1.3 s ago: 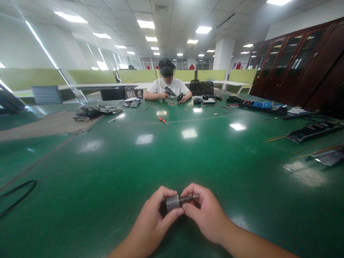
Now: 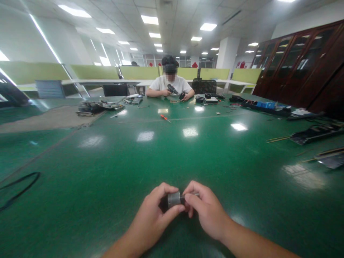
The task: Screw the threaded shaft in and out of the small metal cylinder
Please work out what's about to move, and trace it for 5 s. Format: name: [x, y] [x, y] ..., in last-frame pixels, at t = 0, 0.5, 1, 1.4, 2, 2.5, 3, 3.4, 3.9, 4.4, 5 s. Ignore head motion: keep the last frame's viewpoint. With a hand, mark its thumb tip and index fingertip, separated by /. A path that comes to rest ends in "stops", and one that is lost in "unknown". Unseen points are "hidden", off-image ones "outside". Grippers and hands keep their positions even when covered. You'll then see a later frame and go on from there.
right hand: [186, 196]/[186, 202] [187, 199]/[187, 203] [186, 201]/[188, 202] [186, 201]/[188, 202] [186, 201]/[189, 201] [185, 200]/[188, 201] [186, 201]/[189, 200] [185, 200]/[189, 199] [186, 201]/[189, 200] [187, 200]/[191, 199] [188, 197]/[192, 198]

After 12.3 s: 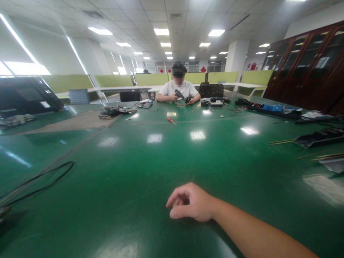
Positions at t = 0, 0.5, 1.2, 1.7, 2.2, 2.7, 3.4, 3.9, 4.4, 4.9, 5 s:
small metal cylinder with threaded shaft: hidden hidden [169, 188] [171, 191] [173, 192] stops
right hand: [168, 221]/[167, 210] [167, 223]/[167, 211] [184, 195]/[179, 174] [184, 198]/[178, 184] [183, 199]/[177, 190] [182, 199]/[177, 193] [181, 199]/[177, 194] stops

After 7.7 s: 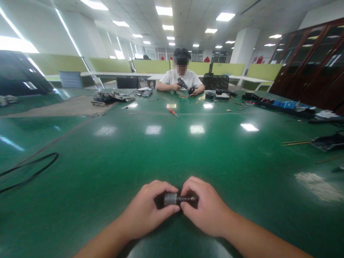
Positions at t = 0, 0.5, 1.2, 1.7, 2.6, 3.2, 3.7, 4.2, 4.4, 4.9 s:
right hand: [187, 205]/[184, 202] [188, 205]/[185, 201] [187, 203]/[185, 200] [186, 201]/[185, 199] [184, 199]/[184, 198] stops

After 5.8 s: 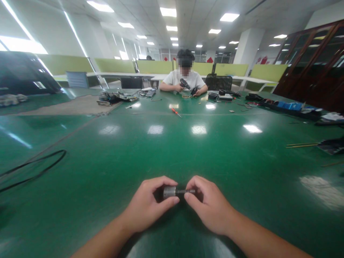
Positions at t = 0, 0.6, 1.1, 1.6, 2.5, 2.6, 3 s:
small metal cylinder with threaded shaft: [176, 191] [175, 190] [174, 189] [173, 188] [170, 186] stops
left hand: [178, 198]/[178, 189] [178, 196]/[177, 189] [177, 195]/[176, 187] [174, 192]/[175, 186] [171, 186]/[172, 184] [171, 185]/[172, 183] [170, 184]/[171, 182]
right hand: [189, 195]/[189, 196] [188, 194]/[190, 197] [189, 192]/[190, 195] [189, 191]/[190, 196] [189, 190]/[191, 196] [189, 190]/[191, 196] [197, 182]/[199, 197]

